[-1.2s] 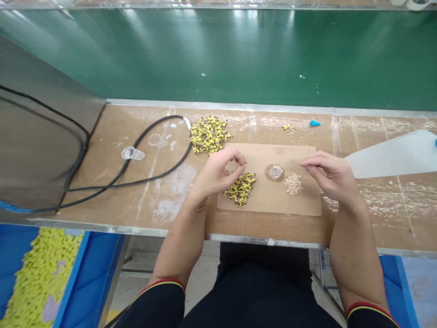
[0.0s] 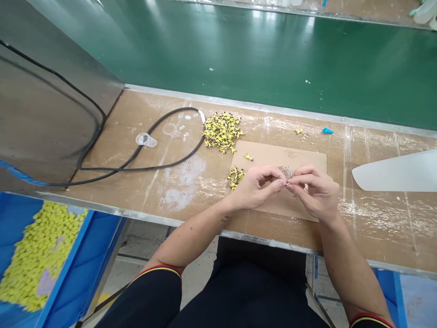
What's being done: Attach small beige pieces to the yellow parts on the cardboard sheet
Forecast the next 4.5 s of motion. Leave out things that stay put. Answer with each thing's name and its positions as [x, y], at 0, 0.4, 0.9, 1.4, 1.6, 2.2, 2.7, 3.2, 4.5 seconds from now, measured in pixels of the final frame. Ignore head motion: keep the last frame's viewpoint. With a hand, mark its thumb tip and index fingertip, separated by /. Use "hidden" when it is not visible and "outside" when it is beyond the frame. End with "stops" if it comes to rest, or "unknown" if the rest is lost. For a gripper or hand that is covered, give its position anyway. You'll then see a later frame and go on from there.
small yellow and black part: [285, 183] [266, 157] [266, 157] [263, 154] [263, 157] [285, 178] [289, 183] stops
tiny beige piece: [287, 184] [292, 174] [290, 175] [290, 175] [293, 174] [299, 181] [295, 182] [291, 184] [291, 184]
left hand: [289, 184]/[286, 188] [270, 165]/[274, 154] [272, 158]/[272, 155] [272, 156]/[269, 157] [274, 159]/[267, 157] [288, 181]/[284, 179] [291, 187]/[287, 183] [292, 187]/[288, 184] [289, 185]/[288, 186]
right hand: [285, 186]/[285, 186] [297, 175]/[293, 178] [293, 175]/[291, 177] [293, 175]/[290, 178] [298, 174]/[294, 178] [298, 181]/[298, 184] [295, 183]/[294, 188] [290, 184]/[291, 188] [291, 185]/[290, 189]

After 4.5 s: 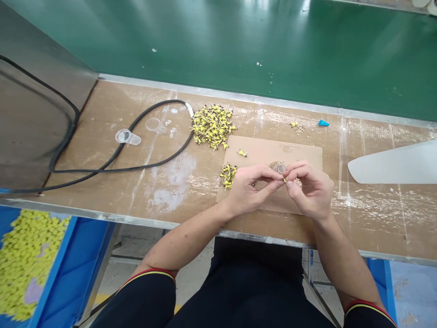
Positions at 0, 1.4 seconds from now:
small yellow and black part: [285, 180] [276, 168]
left hand: [284, 183]/[283, 184] [275, 169]/[274, 169]
right hand: [286, 181]/[286, 186] [303, 175]/[299, 167]

